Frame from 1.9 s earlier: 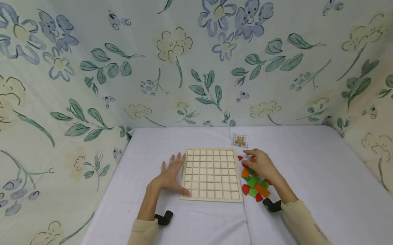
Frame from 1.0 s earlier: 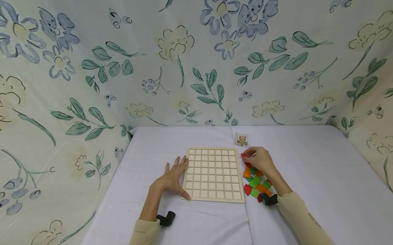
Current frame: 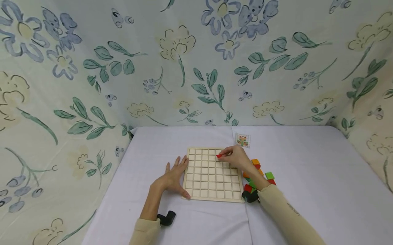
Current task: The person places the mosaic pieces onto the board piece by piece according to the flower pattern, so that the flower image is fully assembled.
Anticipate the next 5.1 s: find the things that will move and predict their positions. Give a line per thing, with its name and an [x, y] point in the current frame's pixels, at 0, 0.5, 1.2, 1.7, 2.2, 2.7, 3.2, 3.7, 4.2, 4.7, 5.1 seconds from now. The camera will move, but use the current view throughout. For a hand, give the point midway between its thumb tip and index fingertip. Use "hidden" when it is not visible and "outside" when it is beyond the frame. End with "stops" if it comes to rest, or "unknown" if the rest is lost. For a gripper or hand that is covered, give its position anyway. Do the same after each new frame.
red quarter-circle tile: [248, 165] [248, 165] [248, 165] [248, 165] [248, 165] [248, 165] [247, 163] [248, 159] [247, 159] stops
right hand: [223, 159] [217, 158] [217, 157] [217, 156] [236, 153] [254, 163] [252, 165] [252, 159] stops

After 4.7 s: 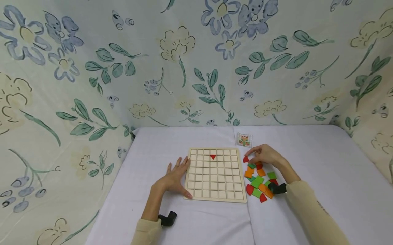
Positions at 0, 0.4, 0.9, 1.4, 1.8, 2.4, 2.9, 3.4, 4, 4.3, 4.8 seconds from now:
red quarter-circle tile: [246, 159] [247, 157] [235, 156] [225, 157] [222, 158] stops
right hand: [250, 159] [252, 158] [239, 157] [229, 157] [226, 157] [225, 157] [224, 158] [232, 156] [265, 165] [266, 171] [257, 193]

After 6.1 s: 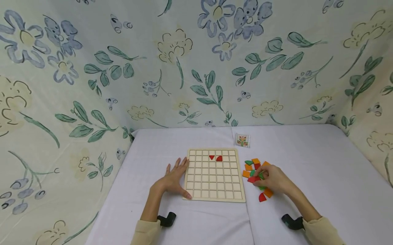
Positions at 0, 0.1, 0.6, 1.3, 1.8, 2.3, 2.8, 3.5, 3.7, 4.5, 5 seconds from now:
red quarter-circle tile: [252, 180] [252, 178] [250, 174] [250, 171] [250, 173] [250, 171] [251, 171] [250, 170] [250, 170] [250, 170] [247, 168]
orange square tile: [246, 174] [246, 174] [244, 170] [244, 167] stops
right hand: [258, 182] [258, 182] [255, 177] [256, 174] [254, 174] [254, 173] [254, 172] [253, 171] [254, 172] [253, 172] [250, 169]

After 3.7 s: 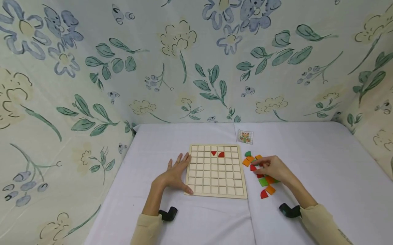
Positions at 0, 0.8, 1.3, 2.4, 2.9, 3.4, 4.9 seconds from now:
red quarter-circle tile: [253, 167] [252, 167] [250, 165] [208, 153] stops
right hand: [257, 169] [256, 169] [253, 166] [211, 155] [212, 155] [211, 155] [252, 160]

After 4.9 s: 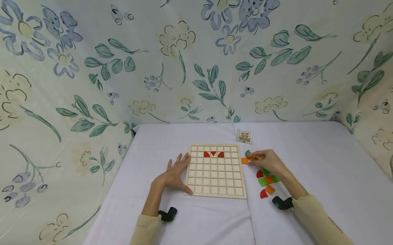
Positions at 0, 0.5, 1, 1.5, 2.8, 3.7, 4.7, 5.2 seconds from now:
orange square tile: [245, 161] [246, 162] [245, 162] [241, 158] [221, 160] stops
right hand: [252, 160] [251, 163] [250, 163] [245, 159] [226, 162] [235, 157] [267, 159] [264, 158]

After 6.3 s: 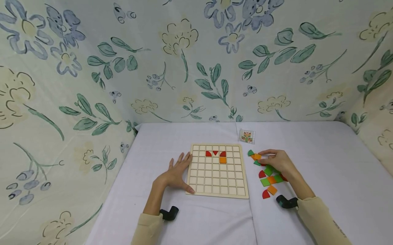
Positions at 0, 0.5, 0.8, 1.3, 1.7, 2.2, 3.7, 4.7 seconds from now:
orange square tile: [257, 157] [254, 155] [234, 157] [219, 160] stops
right hand: [262, 158] [258, 157] [238, 158] [222, 161] [220, 160] [220, 160] [259, 156] [258, 157]

